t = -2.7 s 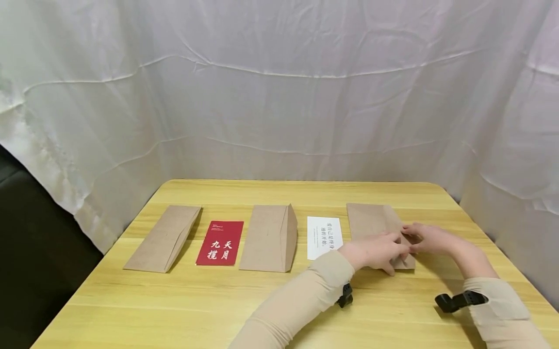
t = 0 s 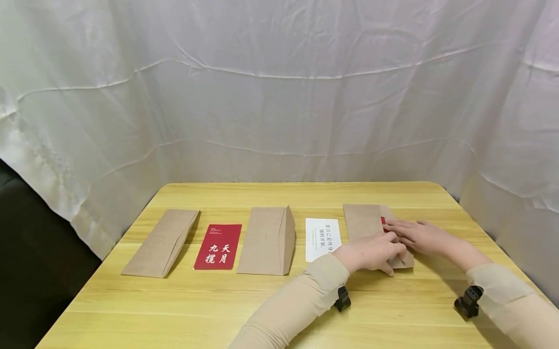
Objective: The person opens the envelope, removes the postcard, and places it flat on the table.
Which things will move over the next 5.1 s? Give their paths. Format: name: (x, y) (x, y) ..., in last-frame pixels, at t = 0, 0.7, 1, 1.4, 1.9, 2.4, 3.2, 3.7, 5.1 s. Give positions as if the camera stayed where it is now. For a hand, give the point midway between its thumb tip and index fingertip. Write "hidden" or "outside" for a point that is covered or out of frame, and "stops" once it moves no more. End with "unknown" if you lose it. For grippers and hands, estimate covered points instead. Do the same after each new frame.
red postcard with white lettering: (385, 227) (387, 227) (389, 227) (394, 231) (396, 232) (398, 234) stops
right hand: (391, 233) (392, 228) (393, 228) (398, 230) (401, 231) (400, 233) (402, 229) (397, 222) (402, 222)

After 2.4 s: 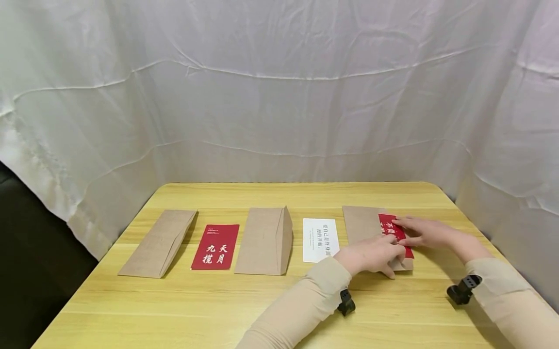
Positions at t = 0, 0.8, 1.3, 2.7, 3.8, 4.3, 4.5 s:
red postcard with white lettering: (395, 234) (398, 235) (398, 236) (397, 237) (419, 239) (428, 240) (432, 240)
right hand: (397, 233) (399, 229) (393, 222) (399, 222) (418, 221) (427, 221) (429, 221)

